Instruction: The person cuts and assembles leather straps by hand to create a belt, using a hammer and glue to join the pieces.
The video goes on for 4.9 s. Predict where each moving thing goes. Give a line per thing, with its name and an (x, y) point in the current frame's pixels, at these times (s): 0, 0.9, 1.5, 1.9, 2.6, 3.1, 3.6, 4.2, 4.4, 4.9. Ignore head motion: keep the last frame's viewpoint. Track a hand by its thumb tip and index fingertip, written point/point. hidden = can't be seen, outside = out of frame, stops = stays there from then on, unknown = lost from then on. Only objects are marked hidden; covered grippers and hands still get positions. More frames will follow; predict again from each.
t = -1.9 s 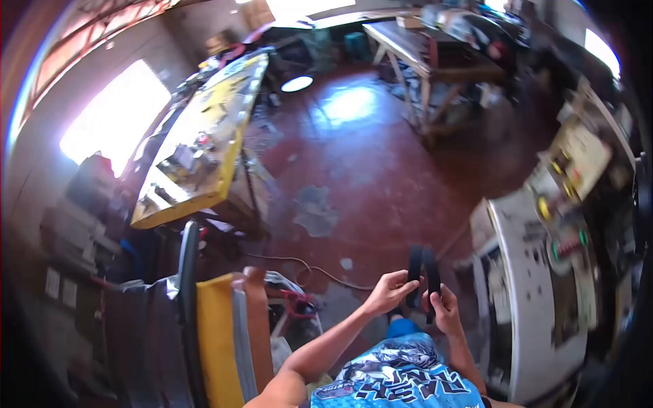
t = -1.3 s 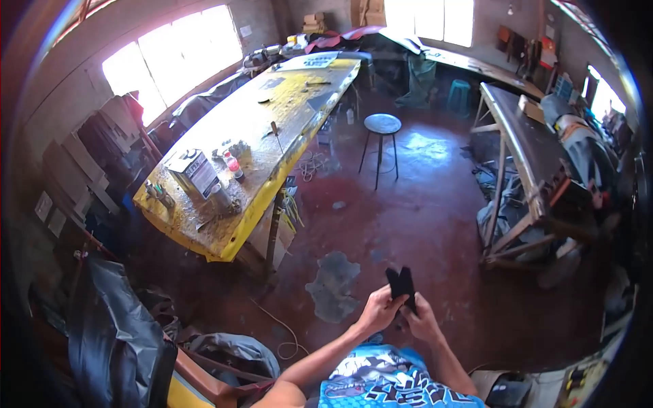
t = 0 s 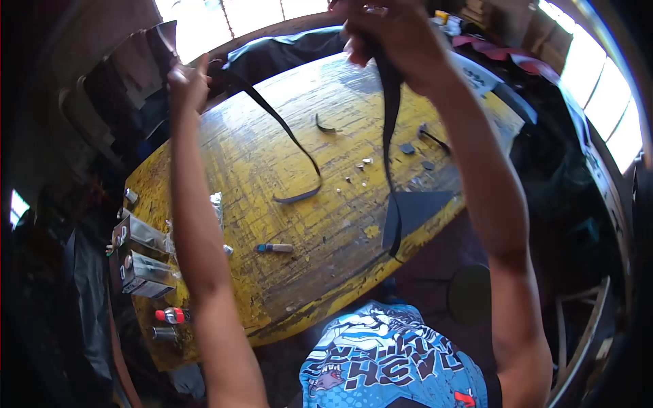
black strap: (390, 128) (327, 193) (330, 247) (312, 260) (323, 253) (341, 222) (375, 214) (374, 219) stops
black strap: (286, 128) (308, 156) stops
left hand: (209, 51)/(199, 63) (210, 249)/(216, 253) (243, 294)/(237, 306) (174, 249)/(174, 244) (177, 252)/(176, 254) (382, 199)/(377, 192) (434, 200)/(425, 192) (422, 194)/(421, 195) stops
right hand: (336, 20)/(331, 22) (417, 150)/(418, 149) (415, 195)/(416, 186) (392, 208)/(394, 207) (406, 209)/(408, 209) (402, 196)/(398, 199) (434, 199)/(433, 201) (431, 191)/(430, 190) (427, 189)/(426, 189) (428, 188)/(425, 188)

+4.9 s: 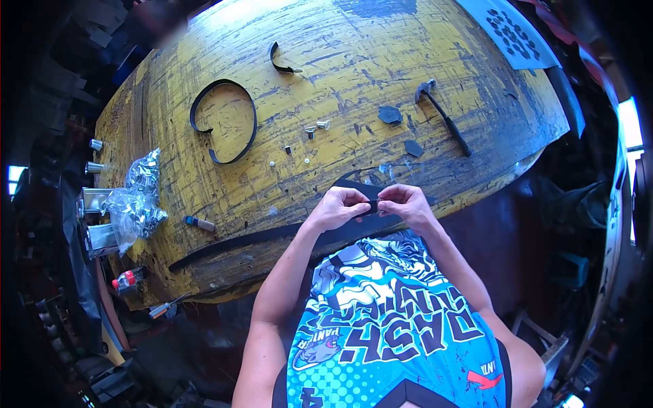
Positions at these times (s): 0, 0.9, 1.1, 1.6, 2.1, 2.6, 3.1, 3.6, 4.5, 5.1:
black strap: (273, 234) (278, 233) (281, 233) (285, 237) (285, 239) (290, 242) (302, 240) (310, 237) (284, 244) (279, 245)
claw hammer: (444, 115) (444, 115) (444, 115) (444, 115) (444, 115) (444, 115) (444, 115) (443, 112) (406, 233) (400, 225)
small metal end clip: (374, 205) (377, 202) (377, 202) (381, 213) (376, 224) (381, 215) (394, 209) (398, 197) (375, 215) (385, 208)
left hand: (367, 206)/(367, 206) (373, 205)/(371, 202) (374, 205)/(372, 201) (373, 215)/(373, 210) (366, 224)/(364, 225) (369, 215)/(366, 216) (380, 213)/(376, 214) (383, 198)/(378, 195) (375, 219)/(374, 217) (375, 216)/(372, 217)
right hand: (381, 203)/(379, 196) (380, 204)/(377, 196) (378, 211)/(377, 198) (380, 217)/(378, 208) (376, 227)/(375, 214) (379, 220)/(376, 218) (385, 212)/(383, 215) (452, 132)/(462, 123) (408, 258)/(412, 257) (406, 248)/(413, 250)

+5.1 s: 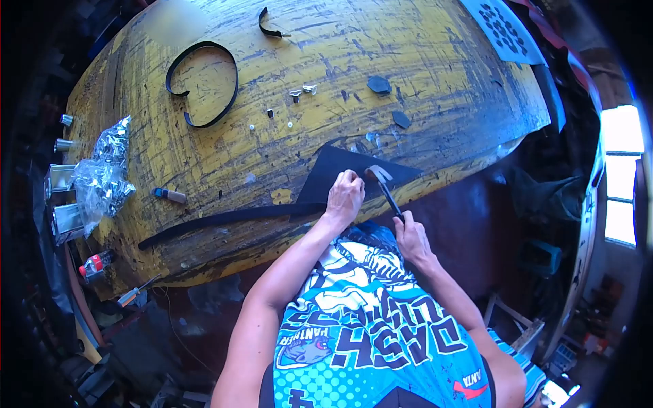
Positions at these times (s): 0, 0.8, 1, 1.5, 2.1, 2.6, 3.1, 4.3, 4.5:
black strap: (260, 212) (270, 199) (325, 163) (395, 104) (382, 100) stops
black strap: (232, 57) (232, 57) (232, 57) (232, 57) (203, 97) (205, 198) (219, 217) (244, 218) (240, 220)
claw hammer: (389, 195) (422, 134) stops
small metal end clip: (379, 169) (400, 154) (458, 109) (478, 99) (494, 91) stops
left hand: (363, 184)/(359, 185) (385, 162)/(388, 152) (349, 165)/(339, 148) (314, 110)/(299, 88) (207, 182)/(210, 182) (91, 199)/(95, 190) (122, 244)/(124, 239) (71, 215)/(69, 214) (94, 192)/(94, 191)
right hand: (395, 219)/(402, 222) (408, 144)/(402, 135) (457, 99)/(454, 102) (497, 83)/(501, 78) (201, 152)/(202, 151) (301, 243)/(301, 245) (354, 186)/(355, 183) (356, 162)/(362, 159) (362, 167)/(371, 161)

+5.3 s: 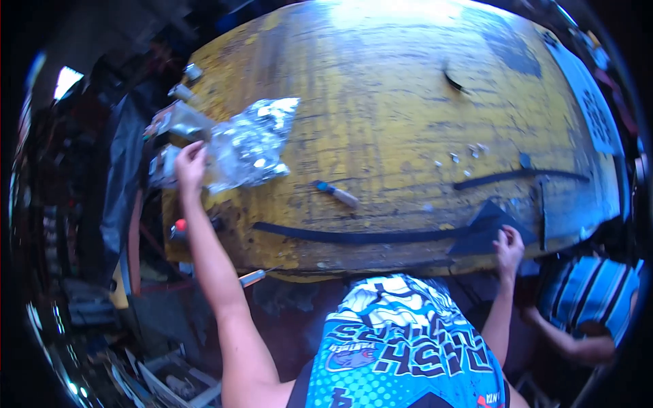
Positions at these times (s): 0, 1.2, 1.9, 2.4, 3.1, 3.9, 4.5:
black strap: (377, 239) (414, 238) (414, 238) (421, 236) (416, 237) stops
small metal end clip: hidden (503, 240) (509, 237) (516, 232) (504, 235) (505, 239) (499, 248)
left hand: (209, 150)/(207, 145) (498, 246)/(503, 244) (507, 235)/(509, 234) (507, 233)/(504, 231) (500, 238)/(497, 235) (501, 243)/(498, 241) (496, 248)/(490, 250)
right hand: (501, 232)/(502, 228) (507, 242)/(501, 237) (512, 239)/(507, 233) (519, 232)/(517, 228) (509, 236)/(506, 231) (507, 246)/(509, 233) (504, 252)/(506, 239)

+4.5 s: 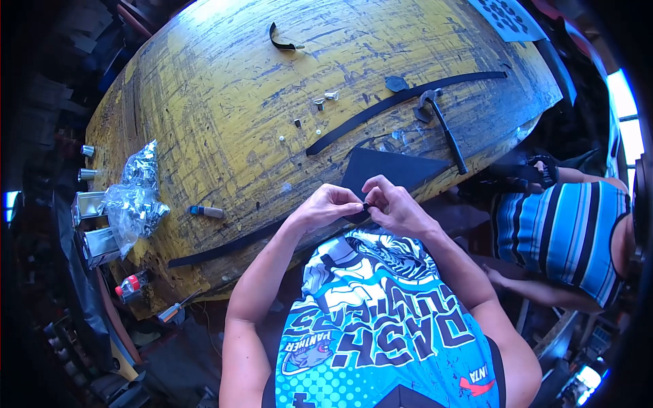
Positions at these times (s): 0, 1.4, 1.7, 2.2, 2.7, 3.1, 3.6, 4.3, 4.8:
black strap: (272, 228) (277, 225) (282, 228) (288, 236) (280, 251) (283, 254) (285, 253) (290, 219) (391, 139)
claw hammer: (445, 129) (445, 129) (445, 129) (441, 121) (401, 199) (395, 192) (401, 197) (421, 137) (421, 137)
small metal end clip: (365, 206) (367, 183) (382, 171) (384, 165) (377, 170) (375, 170) (372, 170) (396, 153) (489, 84)
left hand: (361, 207)/(360, 211) (364, 191)/(358, 190) (377, 184)/(370, 180) (375, 178)/(370, 176) (372, 181)/(367, 180) (373, 179)/(368, 181) (371, 181)/(367, 182) (389, 175)/(388, 159) (313, 208)/(291, 203)
right hand: (373, 209)/(368, 192) (368, 189)/(369, 192) (382, 178)/(383, 178) (445, 140)/(449, 139) (407, 217)/(409, 221) (404, 207)/(409, 213) (408, 214)/(413, 219) (400, 156)/(394, 153) (487, 78)/(486, 77)

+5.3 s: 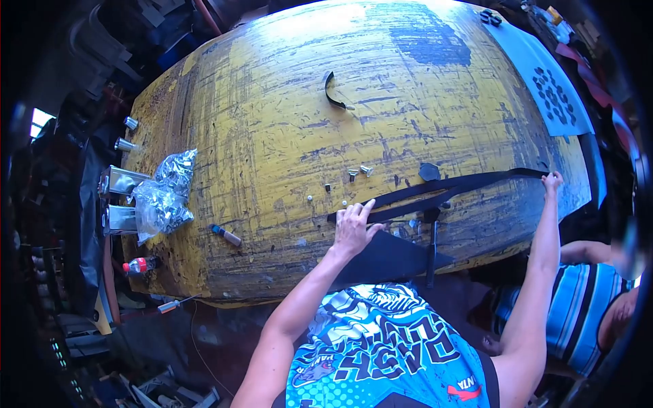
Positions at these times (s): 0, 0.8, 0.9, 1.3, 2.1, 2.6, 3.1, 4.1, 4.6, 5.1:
black strap: (449, 195) (434, 205) (431, 205) (425, 214) (433, 214) (395, 240) (386, 251) (354, 260) (342, 265) (239, 285)
silver belt buckle: (365, 169) (365, 169) (365, 169) (365, 169) (355, 191) (304, 225) (292, 238) (240, 268) (232, 272) hidden
left hand: (380, 227)/(372, 204) (347, 235)/(338, 217) (348, 227)/(341, 210) (332, 225)/(332, 217) (352, 196)/(357, 190) (305, 233)/(304, 223) (304, 246)/(298, 241) (234, 264)/(243, 265) (223, 267)/(233, 275) (127, 313)/(133, 307)
right hand: (549, 170)/(552, 169) (425, 249)/(426, 251) (409, 241)/(410, 240) (350, 236)/(352, 229) (375, 227)/(370, 219) (324, 244)/(319, 244) (305, 250)/(306, 244) (253, 280)/(249, 264) (247, 283)/(244, 267) (270, 286)/(267, 272)

